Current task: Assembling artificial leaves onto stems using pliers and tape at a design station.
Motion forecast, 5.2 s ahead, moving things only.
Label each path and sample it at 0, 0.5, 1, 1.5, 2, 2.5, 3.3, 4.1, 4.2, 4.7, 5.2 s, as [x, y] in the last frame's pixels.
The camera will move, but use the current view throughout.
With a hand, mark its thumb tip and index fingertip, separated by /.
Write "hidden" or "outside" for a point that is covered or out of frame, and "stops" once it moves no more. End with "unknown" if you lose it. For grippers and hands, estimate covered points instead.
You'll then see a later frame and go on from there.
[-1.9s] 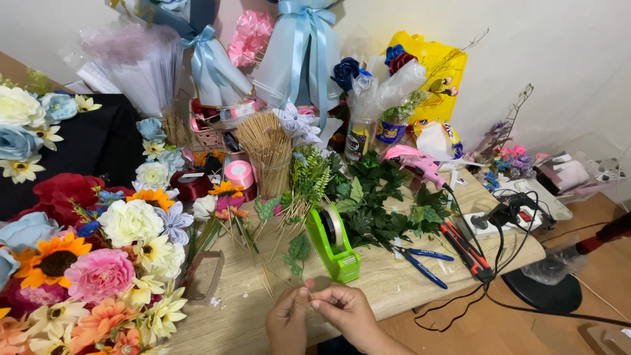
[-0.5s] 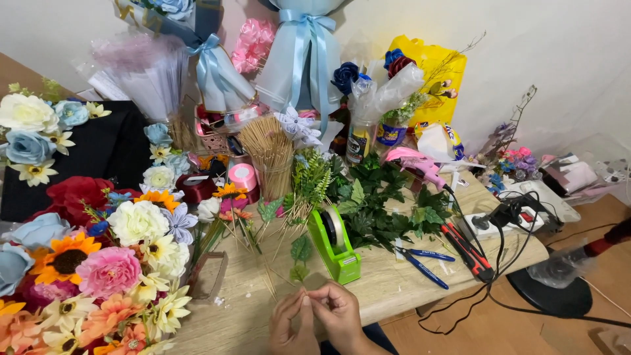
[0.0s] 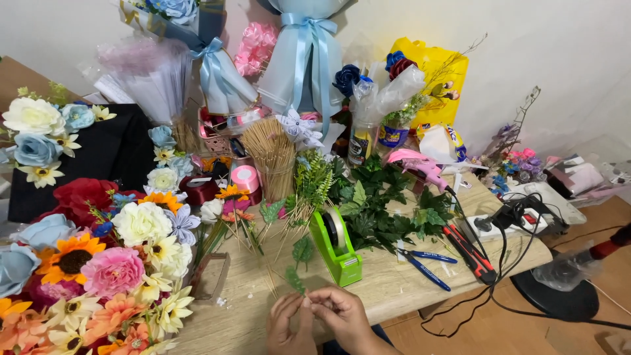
green leaf on a wooden stick: [295, 280] [301, 284] [286, 261] [289, 257] [300, 247] [302, 251] [299, 250] [271, 198] [271, 201] [280, 202] [278, 206]
left hand: [310, 305]/[307, 301] [317, 307]/[313, 303] [301, 288]/[300, 282] [295, 282]/[293, 277] [298, 281]/[300, 277] [306, 287]/[304, 282] [306, 284]/[305, 280] [270, 226]/[267, 226] [269, 228]/[268, 226] [268, 225]/[270, 230] [262, 282]/[257, 278]
right hand: [310, 308]/[307, 302] [315, 307]/[318, 309] [309, 297]/[304, 296] [300, 290]/[302, 293] [299, 287]/[297, 283] [309, 291]/[316, 293] [303, 286]/[308, 294] [343, 299]/[341, 294] [357, 296]/[356, 290] [384, 284]/[378, 276] [419, 255]/[416, 246]

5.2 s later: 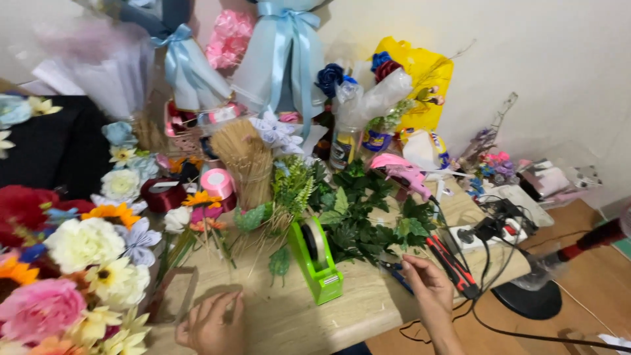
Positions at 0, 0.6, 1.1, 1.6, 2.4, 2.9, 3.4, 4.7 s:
green veined artificial leaf: [279, 261] [279, 261] [279, 261] [279, 261] [289, 256] [290, 259] [301, 263] [312, 276]
short thin wooden stick: hidden hidden hidden [314, 302] [314, 298] [299, 292] [308, 290] [316, 320]
left hand: [239, 296]/[234, 292] [261, 283]/[253, 288] [273, 287]/[274, 287] [290, 287]/[284, 276] [273, 275]/[278, 267] [289, 286]/[277, 274] [306, 296]/[305, 287] [311, 315]/[311, 305]
right hand: [407, 267]/[404, 258] [379, 278]/[377, 267] [343, 308]/[337, 300] [320, 319]/[314, 315] [318, 309]/[313, 307] [302, 301]/[296, 297] [310, 299]/[307, 297] [314, 297]/[314, 295]

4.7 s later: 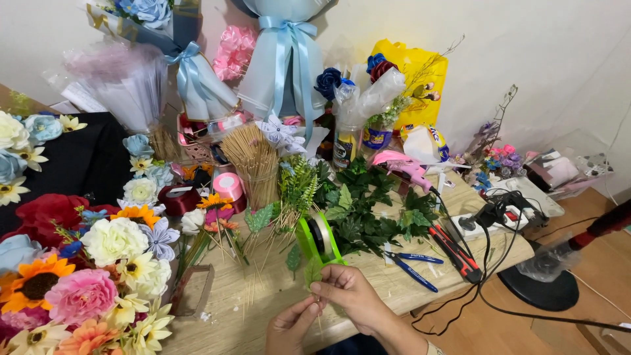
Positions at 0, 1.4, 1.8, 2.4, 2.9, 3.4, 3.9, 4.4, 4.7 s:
green veined artificial leaf: [314, 273] [309, 276] [294, 273] [294, 276] [291, 279] [289, 280] [287, 278] [290, 272] [304, 280]
short thin wooden stick: [319, 314] [320, 308] [306, 314] [303, 314] [299, 315] [298, 315] [295, 313] [297, 314] [306, 320]
left hand: [316, 312]/[315, 302] [315, 309]/[313, 301] [303, 312]/[301, 305] [301, 314]/[299, 306] [297, 317]/[296, 310] [295, 316]/[294, 307] [294, 312]/[291, 305] [294, 310]/[294, 303] [305, 318]/[305, 309]
right hand: [314, 289]/[314, 288] [317, 291]/[315, 271] [351, 258]/[348, 252] [334, 252]/[333, 258] [341, 253]/[342, 258] [342, 274]/[347, 282] [345, 274]/[351, 280] [355, 296]/[361, 301] [315, 318]/[319, 321]

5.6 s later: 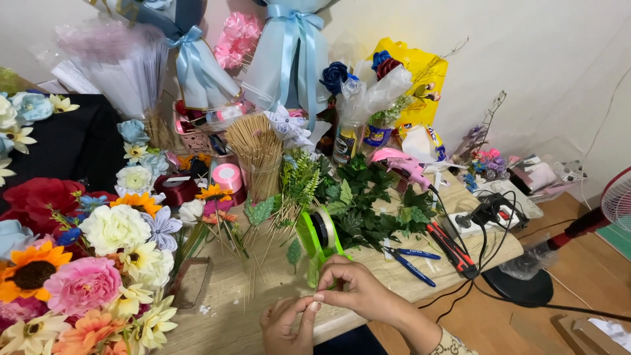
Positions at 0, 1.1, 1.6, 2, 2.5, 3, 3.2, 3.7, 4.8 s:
green veined artificial leaf: [315, 271] [330, 275] [330, 272] [329, 271] [330, 272] [334, 274] [334, 275] [334, 279] [299, 258]
short thin wooden stick: [314, 308] [314, 306] [312, 301] [312, 300] [312, 303] [315, 304] [315, 303] [317, 306] [310, 291]
left hand: [318, 309]/[317, 303] [322, 309]/[324, 307] [318, 305]/[320, 301] [317, 308]/[313, 293] [317, 307]/[314, 298] [322, 310]/[320, 301] [321, 307]/[322, 302] [323, 311]/[323, 303] [311, 299]/[310, 294]
right hand: [318, 297]/[325, 297] [322, 300]/[317, 300] [318, 296]/[317, 293] [314, 291]/[315, 291] [313, 297]/[318, 293] [317, 299]/[324, 293] [317, 300]/[326, 295] [316, 303]/[328, 298] [316, 303]/[311, 304]

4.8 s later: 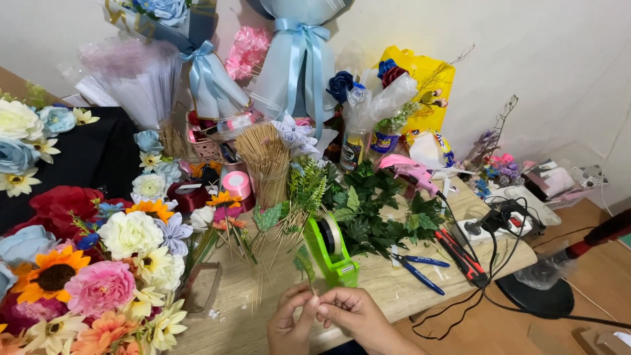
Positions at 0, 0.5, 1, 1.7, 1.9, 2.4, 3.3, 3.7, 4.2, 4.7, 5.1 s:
green veined artificial leaf: [306, 265] [301, 285] [289, 283] [276, 276] [277, 273] [284, 275] [282, 266] [300, 267] [292, 265] [291, 274] [293, 264]
short thin wooden stick: [317, 298] [317, 312] [313, 305] [308, 300] [307, 300] [306, 298] [306, 297] [309, 302] [306, 298] [307, 301] [305, 295]
left hand: [317, 306]/[316, 301] [314, 313]/[316, 309] [312, 305]/[314, 301] [299, 297]/[305, 290] [303, 296]/[306, 290] [304, 294]/[307, 289] [303, 292]/[305, 291] [310, 298]/[311, 292] [303, 295]/[308, 290] [308, 295]/[311, 291] [308, 296]/[307, 289]
right hand: [321, 310]/[317, 311] [323, 321]/[322, 322] [317, 313]/[315, 311] [318, 310]/[310, 304] [313, 309]/[309, 306] [307, 308]/[307, 304] [308, 313]/[304, 302] [311, 311]/[318, 313] [310, 309]/[311, 310] [312, 311]/[318, 311] [311, 307]/[311, 305]

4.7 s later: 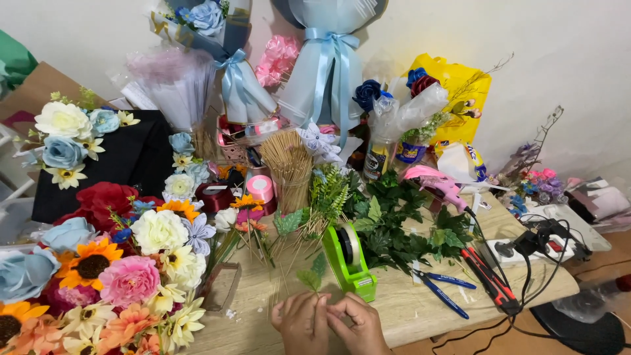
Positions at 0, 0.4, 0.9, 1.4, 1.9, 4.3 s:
green veined artificial leaf: [310, 279] [312, 269] [306, 268] [311, 268] [309, 269] [290, 229]
short thin wooden stick: [323, 309] [322, 303] [316, 302] [316, 303] [314, 298] hidden
left hand: [324, 303]/[328, 298] [325, 304]/[324, 296] [315, 298]/[317, 297] [315, 302]/[314, 301] [315, 301]/[315, 298] [243, 293]/[243, 289]
right hand: [328, 319]/[334, 320] [328, 315]/[328, 313] [318, 313]/[317, 308] [317, 315]/[315, 314] [318, 317]/[317, 315] [402, 233]/[401, 226]

